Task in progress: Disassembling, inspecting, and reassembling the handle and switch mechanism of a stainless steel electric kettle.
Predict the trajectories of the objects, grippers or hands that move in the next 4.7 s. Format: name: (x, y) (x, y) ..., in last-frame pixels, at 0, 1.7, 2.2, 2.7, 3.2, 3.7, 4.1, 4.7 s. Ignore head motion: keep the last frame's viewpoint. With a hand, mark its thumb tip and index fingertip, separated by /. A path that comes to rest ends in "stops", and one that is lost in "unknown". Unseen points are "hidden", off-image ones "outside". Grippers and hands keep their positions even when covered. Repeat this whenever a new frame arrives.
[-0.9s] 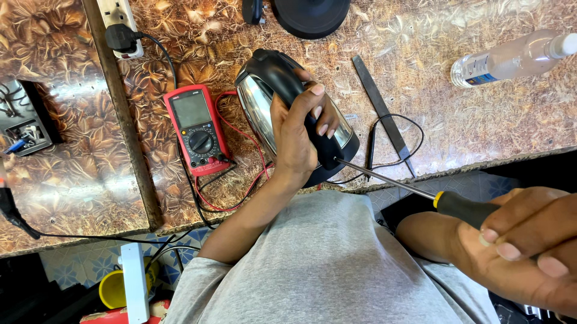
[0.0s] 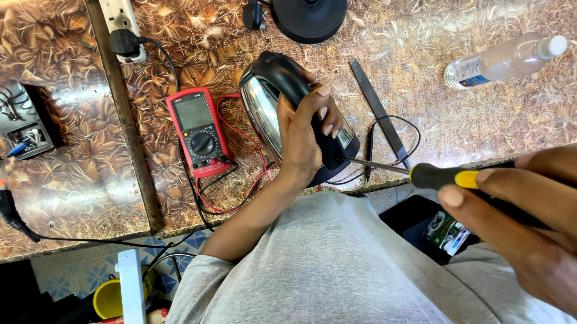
stainless steel electric kettle with black handle: (298, 118) (287, 121) (286, 120) (286, 120) (291, 123) stops
black and yellow screwdriver: (437, 178) (419, 204) (416, 212) (424, 190) (416, 204) (418, 194) (419, 179) (416, 192)
left hand: (325, 91)/(315, 83) (316, 91)/(306, 83) stops
right hand: (482, 208)/(450, 182) (452, 257)/(416, 257) (419, 267)/(441, 229) (451, 239)/(460, 198) (428, 265)/(398, 246) (447, 232)/(423, 216) (431, 215)/(444, 171) (432, 224)/(412, 224)

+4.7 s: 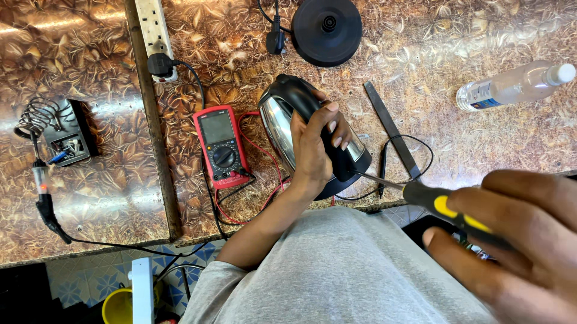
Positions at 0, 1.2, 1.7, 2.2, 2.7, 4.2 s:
black and yellow screwdriver: (433, 200) (435, 188) (431, 194) (433, 205) (434, 200) (422, 215)
left hand: (335, 108)/(327, 100) (333, 106)/(324, 98) (338, 111)/(329, 103) (337, 114)/(327, 105) (341, 116)/(332, 111) (341, 116)/(331, 113)
right hand: (448, 231)/(429, 229) (463, 213)/(445, 191) (433, 210)/(465, 181) (444, 227)/(453, 197) (433, 220)/(474, 200) (537, 288)/(489, 233)

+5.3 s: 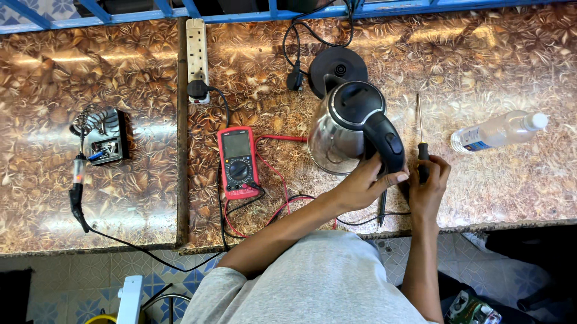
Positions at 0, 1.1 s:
stainless steel electric kettle with black handle: (352, 129) (370, 128)
black and yellow screwdriver: (422, 145) (477, 135)
left hand: (400, 176)/(403, 150) (308, 89)/(302, 87)
right hand: (416, 168)/(423, 163) (407, 154)/(398, 145)

